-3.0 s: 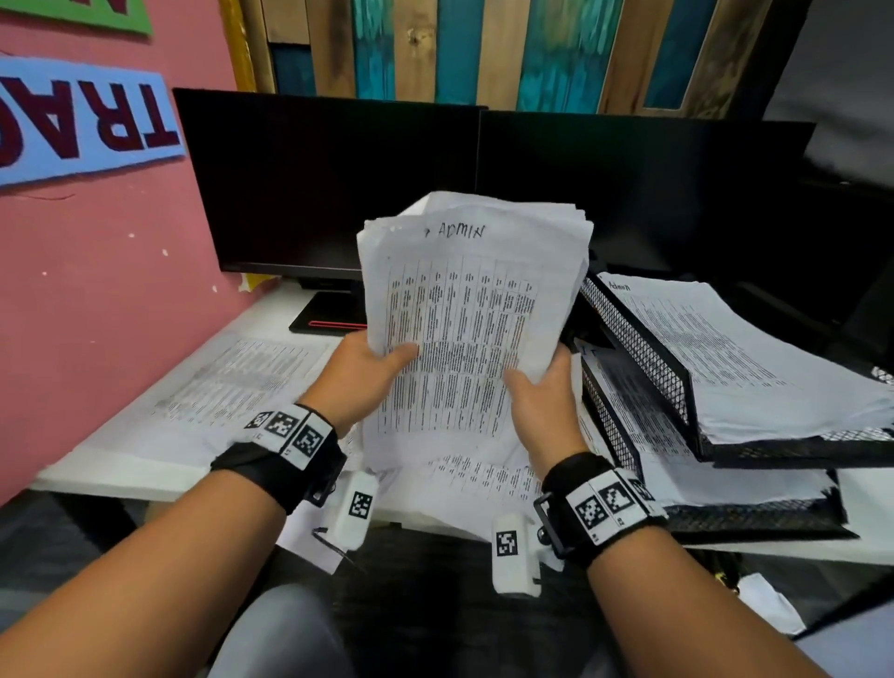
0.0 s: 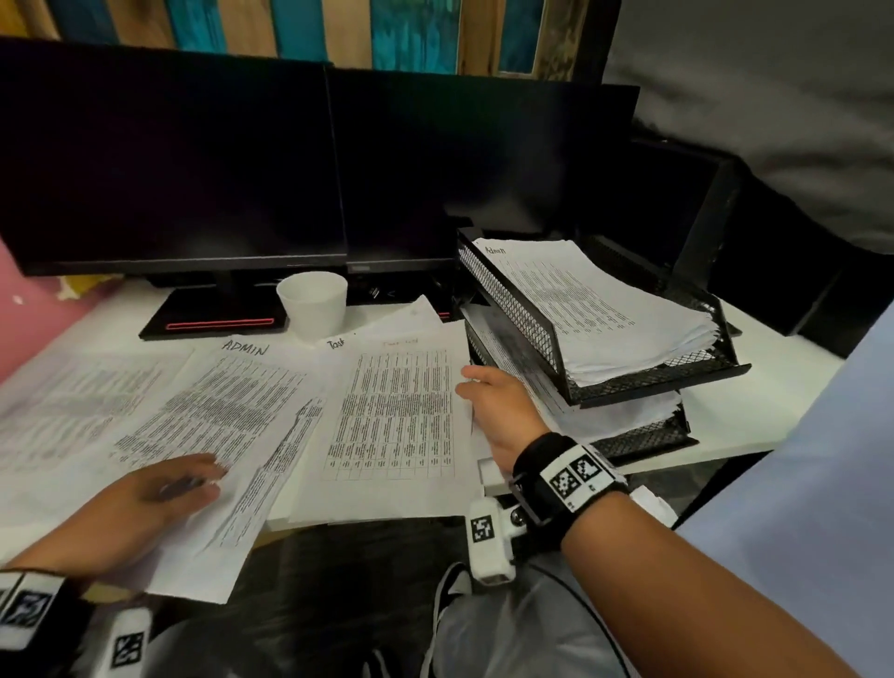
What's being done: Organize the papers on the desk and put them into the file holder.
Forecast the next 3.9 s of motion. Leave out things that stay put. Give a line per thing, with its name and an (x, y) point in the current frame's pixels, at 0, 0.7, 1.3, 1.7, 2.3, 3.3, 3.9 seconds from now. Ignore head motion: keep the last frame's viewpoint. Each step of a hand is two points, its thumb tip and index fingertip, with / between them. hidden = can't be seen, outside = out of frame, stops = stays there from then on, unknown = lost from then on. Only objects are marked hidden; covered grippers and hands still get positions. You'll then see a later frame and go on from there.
stack of printed papers: (395, 417) (365, 430) (370, 408) (360, 418) (370, 417) (374, 414) (412, 370)
sheet with black ADMIN heading: (203, 426) (185, 433) (177, 389) (188, 291) (341, 401) (378, 400) hidden
sheet with Task list heading: hidden hidden hidden (354, 413) (281, 368) (285, 335) (255, 326)
left hand: (230, 486)/(236, 471) (232, 528)/(236, 451) (83, 423)/(106, 440) (171, 377)/(206, 353) (362, 440)/(372, 426) (270, 388)/(259, 415) (140, 324)/(166, 321)
right hand: (455, 386)/(453, 368) (418, 371)/(426, 352) (420, 391)/(403, 373) (413, 396)/(394, 377) (401, 406)/(383, 384) (439, 403)/(424, 373) (437, 385)/(420, 347)

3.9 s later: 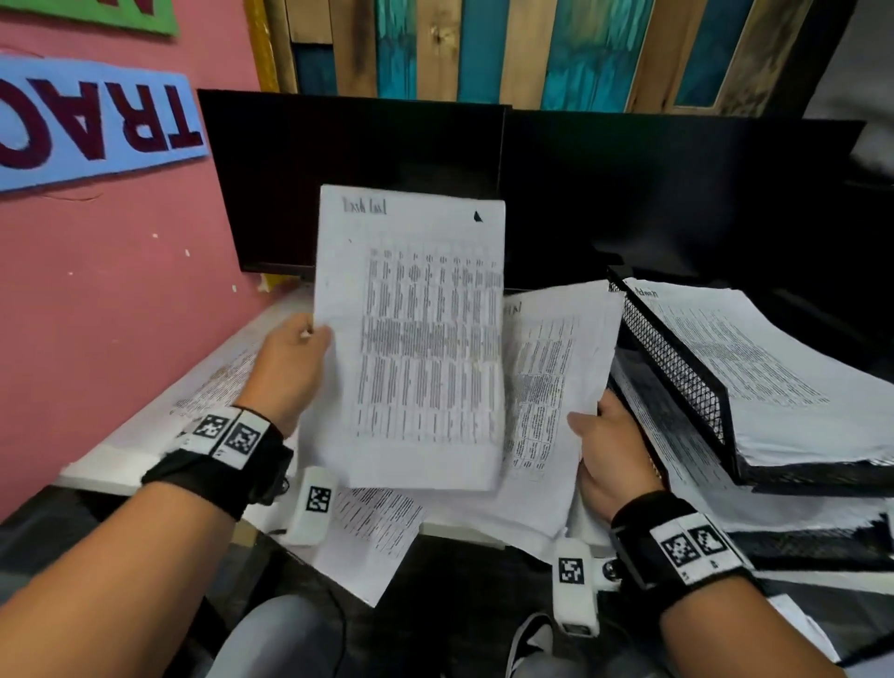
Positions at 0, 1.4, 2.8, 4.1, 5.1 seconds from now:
stack of printed papers: (545, 405) (479, 451) (447, 416) (488, 434) (493, 431)
sheet with blue ADMIN heading: (370, 524) (368, 442) (437, 410) (487, 428) (495, 424)
printed sheet without heading: (203, 398) (203, 398) (203, 398) (345, 411) (361, 417)
left hand: (328, 325)/(346, 325) (349, 442)/(340, 401) (355, 393)/(351, 400) (322, 440)/(298, 407) (334, 434)/(297, 398)
right hand: (570, 426)/(557, 383) (528, 445)/(515, 419) (505, 403)/(491, 391) (529, 439)/(517, 417) (542, 437)/(529, 413)

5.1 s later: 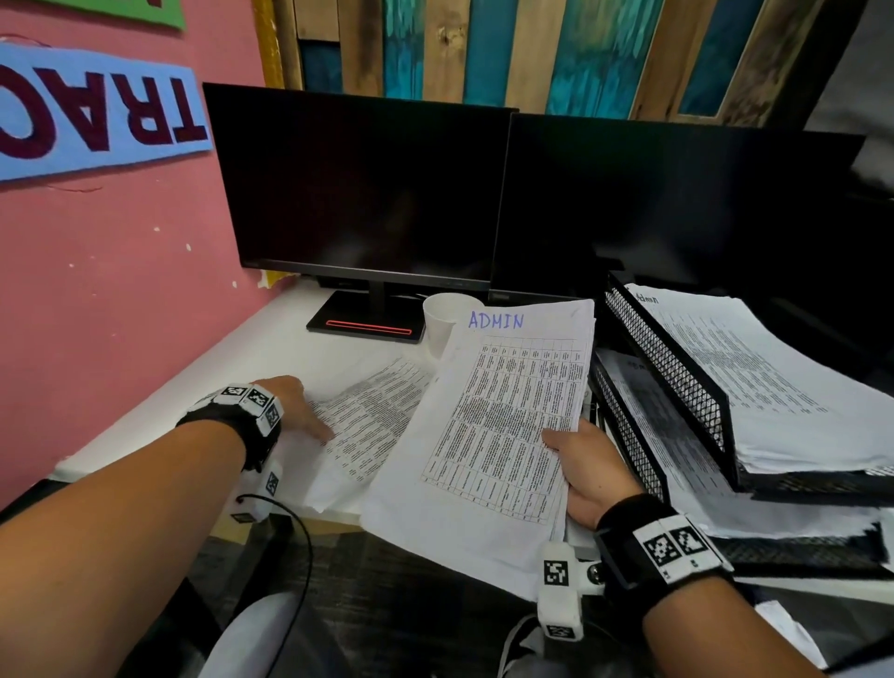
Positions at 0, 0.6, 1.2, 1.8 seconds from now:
stack of printed papers: (493, 433) (489, 439) (477, 445) (475, 382)
sheet with blue ADMIN heading: (496, 426) (494, 429) (481, 438) (581, 314)
printed sheet without heading: (363, 417) (363, 383) (357, 268) (458, 347)
left hand: (333, 433)/(296, 395) (329, 417)/(314, 392) (310, 313)/(325, 305) (408, 379)/(406, 356)
right hand: (542, 440)/(529, 416) (541, 443)/(528, 421) (527, 443)/(513, 418) (518, 381)/(523, 361)

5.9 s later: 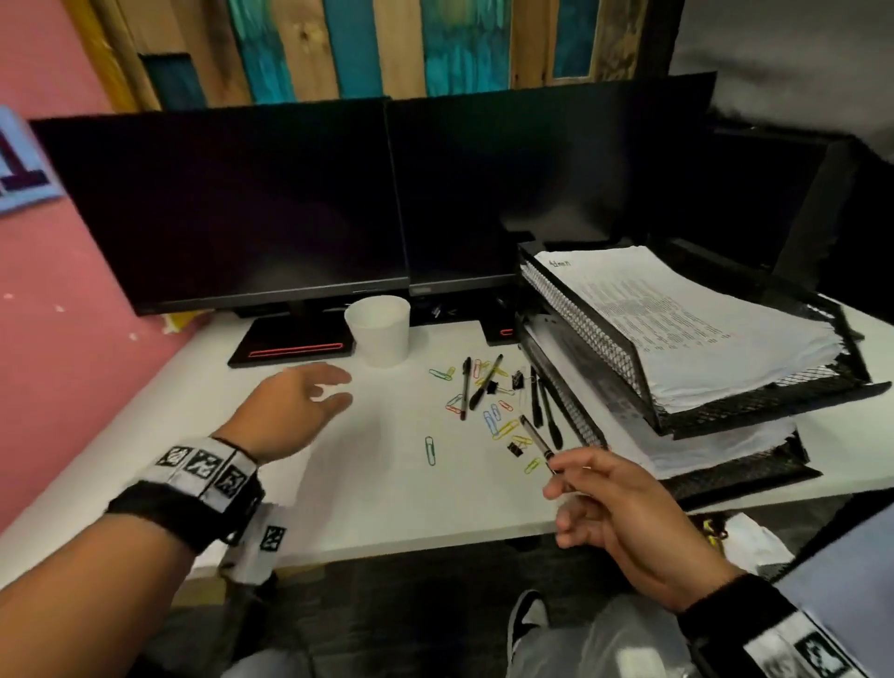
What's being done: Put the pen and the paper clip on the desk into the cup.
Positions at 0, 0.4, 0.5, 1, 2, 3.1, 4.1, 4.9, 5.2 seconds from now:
white cup: (379, 330) (387, 320) (386, 321) (386, 348) (320, 464) (373, 467) (375, 470) (336, 455) (340, 457)
left hand: (348, 395)/(351, 380) (381, 339)/(378, 315) (383, 342)/(378, 320) (391, 355)/(375, 366) (337, 499)/(318, 505) (388, 502)/(361, 514) (390, 505)/(375, 504) (358, 494)/(330, 504) (360, 495)/(340, 502)

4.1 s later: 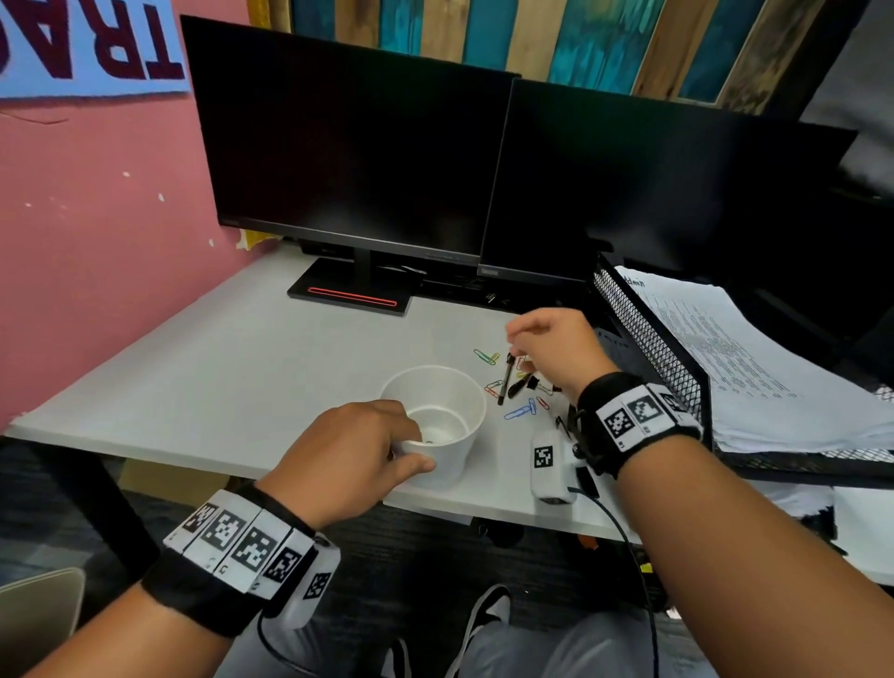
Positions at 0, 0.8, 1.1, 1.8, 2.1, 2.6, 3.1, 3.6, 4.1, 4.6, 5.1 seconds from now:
white cup: (433, 422) (403, 401) (404, 404) (401, 403) (402, 406) (438, 423) (445, 426) (440, 430) (433, 428) stops
gray pen with black cap: (506, 379) (506, 379) (503, 373) (507, 342) (527, 331) (454, 362) (448, 403) stops
black grip pen: (521, 383) hidden hidden (488, 360) (509, 337) (458, 369) (422, 423) stops
silver and black marker pen: (574, 446) (574, 446) (574, 446) (574, 446) (574, 446) (574, 446) (574, 446) (558, 446) (554, 392) (536, 398) (564, 396)
left hand: (434, 459)/(419, 455) (406, 441)/(382, 441) (408, 442)/(388, 444) (402, 438)/(389, 438) (404, 440)/(390, 442) (440, 461)/(407, 461) (447, 457)/(437, 440) (442, 461)/(430, 452) (433, 459)/(422, 455) stops
right hand: (521, 337)/(504, 333) (512, 389)/(526, 383) (506, 392)/(525, 365) (503, 382)/(511, 369) (512, 350)/(511, 354) (447, 365)/(427, 347) (574, 400)/(558, 390) (583, 457)/(567, 435) (571, 414)/(567, 417) (551, 416)/(545, 417) (572, 426)/(575, 409)

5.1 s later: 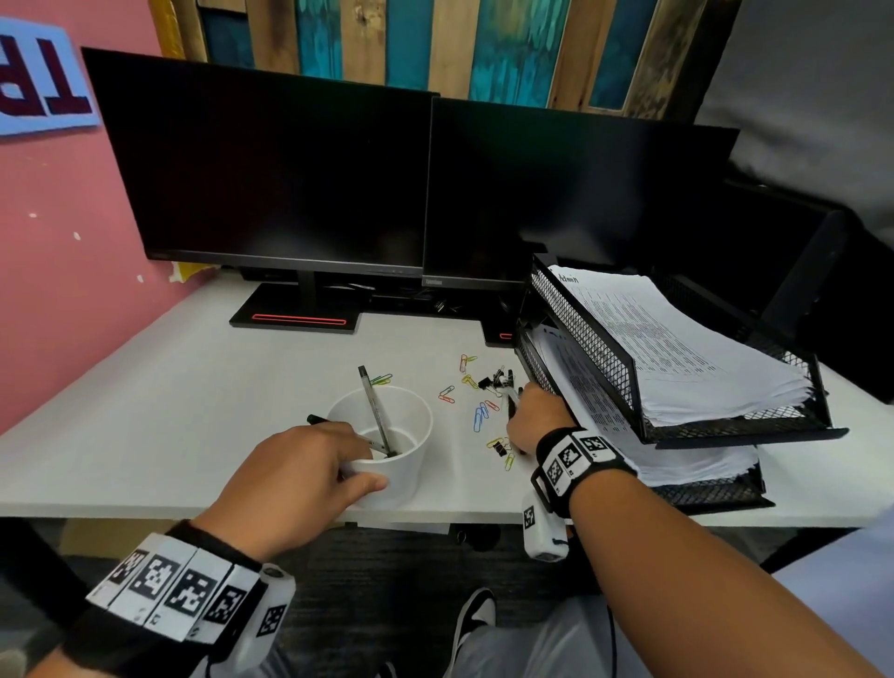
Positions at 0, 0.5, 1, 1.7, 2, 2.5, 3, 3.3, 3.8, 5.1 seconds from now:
white cup: (381, 443) (381, 445) (398, 455) (379, 443) (370, 438) (364, 441) (378, 450) (383, 449) (392, 452) (383, 448)
silver and black marker pen: (513, 394) (516, 392) (426, 350) (387, 414) stops
dark capped pen: (515, 390) (509, 393) (415, 353) (377, 411) stops
slim black pen: hidden (494, 407) (494, 407) (494, 407) (489, 401) (495, 376) (492, 405) (483, 356) (412, 357) (415, 412)
left hand: (387, 474)/(373, 471) (386, 477)/(369, 477) (403, 488)/(372, 498) (385, 479)/(353, 493) (377, 470)/(338, 484) (372, 472)/(347, 481) (384, 482)/(355, 493) (389, 484)/(361, 495) (395, 483)/(362, 497) (389, 476)/(368, 481)
right hand: (525, 421)/(527, 405) (523, 418)/(522, 422) (416, 367)/(402, 351) (506, 383)/(499, 380) (496, 400)/(504, 404) (506, 401)/(507, 403) (506, 447)/(511, 436) (467, 384)/(465, 388) (401, 364)/(397, 381) (497, 416)/(491, 420)

